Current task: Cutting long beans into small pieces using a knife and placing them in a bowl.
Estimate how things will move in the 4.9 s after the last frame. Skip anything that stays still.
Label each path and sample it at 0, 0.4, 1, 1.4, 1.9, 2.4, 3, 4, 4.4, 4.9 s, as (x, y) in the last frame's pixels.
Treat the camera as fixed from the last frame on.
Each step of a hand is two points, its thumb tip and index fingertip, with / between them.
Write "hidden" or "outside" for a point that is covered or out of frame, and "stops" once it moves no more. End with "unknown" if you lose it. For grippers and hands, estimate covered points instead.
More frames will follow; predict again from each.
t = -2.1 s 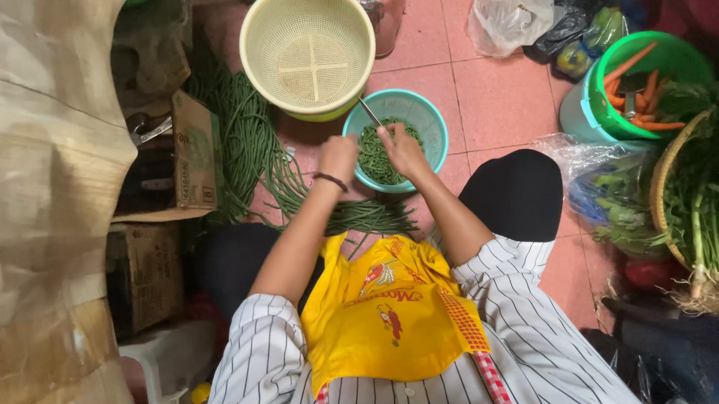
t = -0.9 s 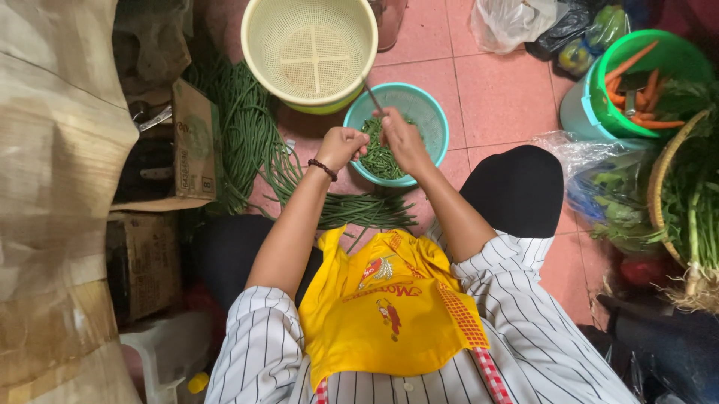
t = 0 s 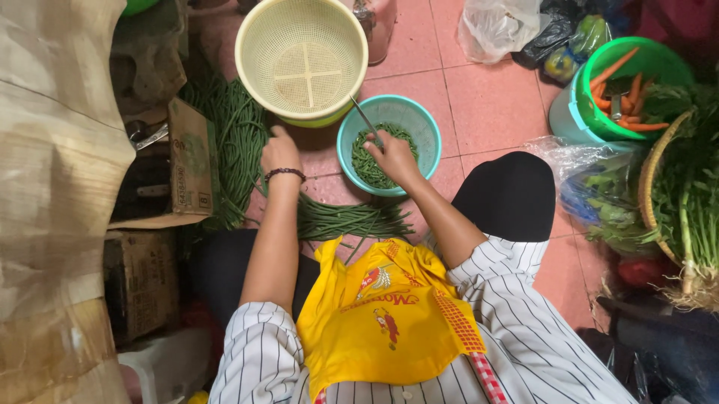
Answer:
kitchen knife: (371, 127) (375, 122) (382, 115) (366, 120) (361, 117) (378, 110) (427, 105) (390, 129) (369, 142) (386, 122)
handful of long green beans: hidden hidden hidden hidden hidden hidden (337, 220) (319, 132) (351, 156) (341, 138)
left hand: (275, 139)/(270, 135) (350, 150)/(348, 140) (374, 150)/(373, 153) (365, 141)/(365, 147) (369, 130)/(367, 136) (375, 139)/(368, 138) (346, 211)/(344, 208) (330, 147)/(326, 143) (348, 159)/(348, 146) (341, 142)/(346, 131)
right hand: (366, 144)/(370, 135) (368, 137)/(374, 138) (389, 119)/(387, 132) (377, 128)/(380, 129) (372, 124)/(368, 125) (385, 114)/(391, 125) (421, 102)/(426, 93) (368, 148)/(365, 137) (351, 159)/(357, 166) (364, 131)/(368, 116)

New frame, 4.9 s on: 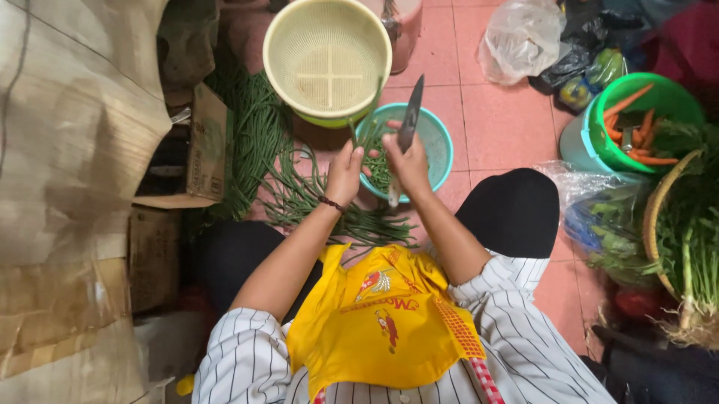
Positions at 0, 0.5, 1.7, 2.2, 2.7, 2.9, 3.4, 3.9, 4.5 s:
kitchen knife: (407, 132) (417, 127) (415, 124) (397, 133) (391, 136) (388, 138) (341, 142) (326, 136) (374, 131)
handful of long green beans: (362, 144) (378, 152) (369, 179) (360, 182) (348, 181) (349, 182) (321, 186) (316, 183) (351, 162)
left hand: (361, 147)/(366, 137) (376, 160)/(383, 149) (368, 161)/(374, 135) (374, 160)/(374, 150) (360, 155)/(362, 157) (364, 159)/(360, 157) (344, 153)/(341, 154) (334, 159)/(331, 166) (351, 133)/(356, 130)
right hand: (386, 139)/(390, 125) (390, 138)/(398, 135) (391, 138)/(390, 135) (373, 148)/(373, 141) (370, 150)/(368, 143) (368, 149)/(369, 146) (351, 144)/(339, 143) (334, 134)/(329, 152) (370, 132)/(364, 148)

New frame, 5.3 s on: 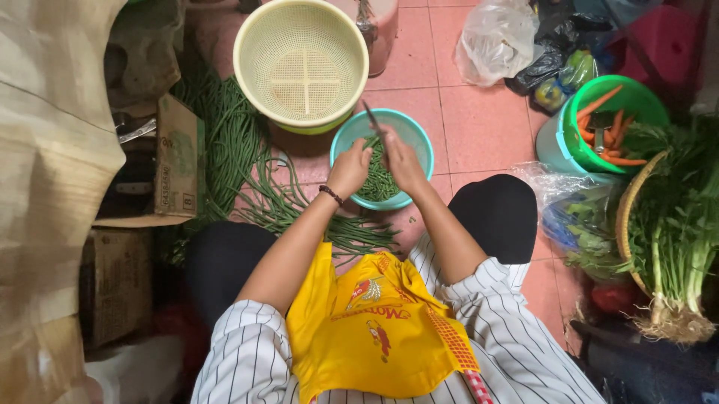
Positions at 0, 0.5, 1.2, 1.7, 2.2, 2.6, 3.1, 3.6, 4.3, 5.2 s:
kitchen knife: (379, 130) (371, 136) (396, 140) (374, 142) (412, 132) (393, 124) (387, 123) (363, 218) (379, 143) (421, 131)
handful of long green beans: (356, 164) (360, 168) (356, 170) (348, 187) (357, 185) (348, 182) (357, 170) (346, 180) (349, 188) (368, 169)
left hand: (370, 149)/(364, 141) (373, 158)/(370, 154) (372, 158)/(366, 157) (368, 154)/(371, 165) (371, 158)/(378, 169) (371, 153)/(371, 163) (379, 155)/(376, 161) (367, 159)/(369, 168) (377, 158)/(376, 167) (387, 158)/(381, 151)
right hand: (393, 132)/(376, 124) (379, 142)/(380, 142) (383, 138)/(379, 147) (384, 145)/(371, 136) (394, 135)/(398, 142) (401, 127)/(393, 126) (392, 128)/(396, 133) (346, 188)/(342, 205) (389, 146)/(376, 139) (400, 134)/(400, 141)

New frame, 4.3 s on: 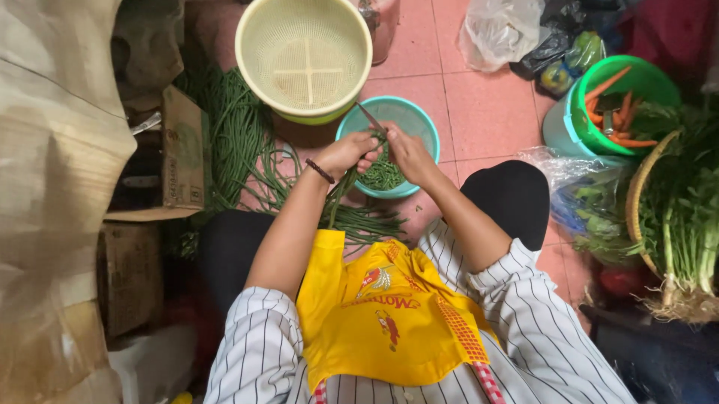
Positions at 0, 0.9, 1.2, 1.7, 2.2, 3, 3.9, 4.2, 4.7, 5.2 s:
kitchen knife: (379, 127) (423, 113) (391, 113) (379, 114) (409, 119) (381, 115) (414, 114) (379, 122) (374, 115) (410, 113)
handful of long green beans: (351, 174) (370, 154) (361, 149) (361, 154) (371, 152) (360, 156) (364, 151) (355, 153) (359, 162) (370, 167)
left hand: (378, 142)/(377, 152) (388, 142)/(382, 135) (381, 135)/(381, 138) (383, 140)/(379, 139) (392, 144)/(381, 141) (384, 139)/(383, 137) (385, 141)/(377, 138) (375, 134)/(372, 140) (385, 147)/(375, 144) (389, 161)/(391, 127)
right hand: (389, 129)/(375, 122) (401, 117)/(401, 124) (401, 114)/(390, 106) (387, 120)/(388, 120) (392, 120)/(396, 131) (388, 118)/(390, 123) (399, 112)/(394, 122) (388, 122)/(375, 112) (384, 116)/(389, 129) (405, 111)/(396, 115)

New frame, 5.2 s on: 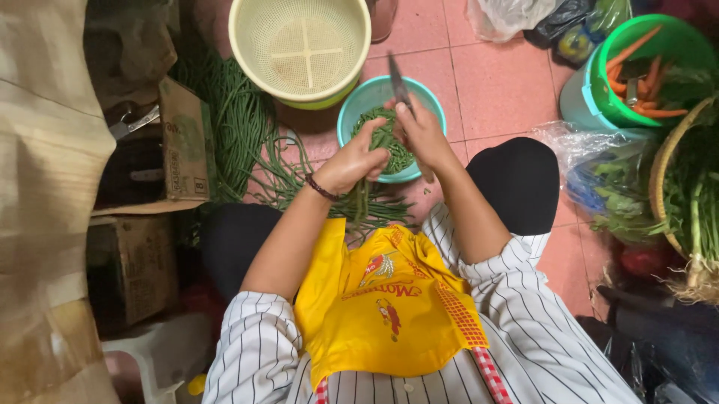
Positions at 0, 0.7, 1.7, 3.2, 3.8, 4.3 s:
kitchen knife: (406, 107) (439, 106) (397, 102) (397, 101) (390, 101) (396, 99)
handful of long green beans: (368, 163) (369, 138) (360, 170) (355, 159) (367, 158) (358, 164)
left hand: (386, 156)/(387, 122) (379, 131)/(376, 129) (385, 136)/(391, 147) (375, 130)/(375, 139) (390, 132)/(388, 141) (380, 131)/(380, 138)
right hand: (400, 104)/(392, 109) (449, 102)/(421, 94) (394, 108)/(395, 118) (408, 100)/(390, 100) (394, 104)/(394, 110) (408, 99)/(391, 93)

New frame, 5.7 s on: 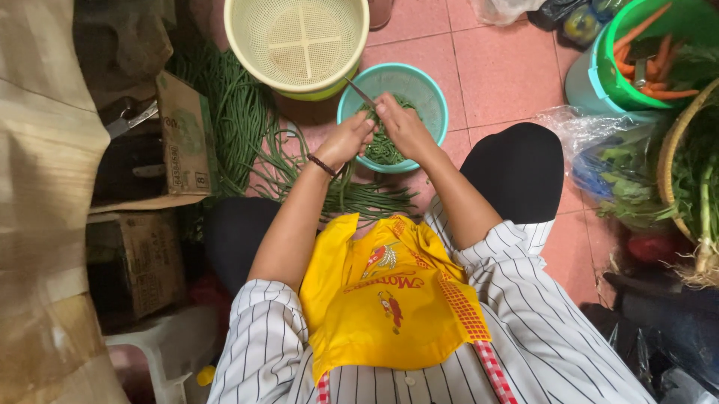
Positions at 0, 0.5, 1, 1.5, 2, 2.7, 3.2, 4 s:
kitchen knife: (372, 103) (399, 107) (380, 100) (398, 107) (378, 100) (408, 101) (382, 103) (404, 103)
handful of long green beans: (352, 155) (365, 159) (353, 155) (357, 161) (352, 155) (367, 157) (355, 158) (360, 161)
left hand: (373, 122)/(378, 130) (384, 127)/(386, 140) (378, 122)/(379, 132) (385, 127)/(384, 140) (372, 119)/(375, 129) (386, 127)/(386, 137) stops
right hand: (380, 106)/(375, 105) (384, 110)/(387, 113) (388, 104)/(383, 105) (388, 105)/(394, 110) (389, 100)/(376, 93) (387, 103)/(391, 109) (390, 102)/(385, 108) (388, 108)/(392, 113)

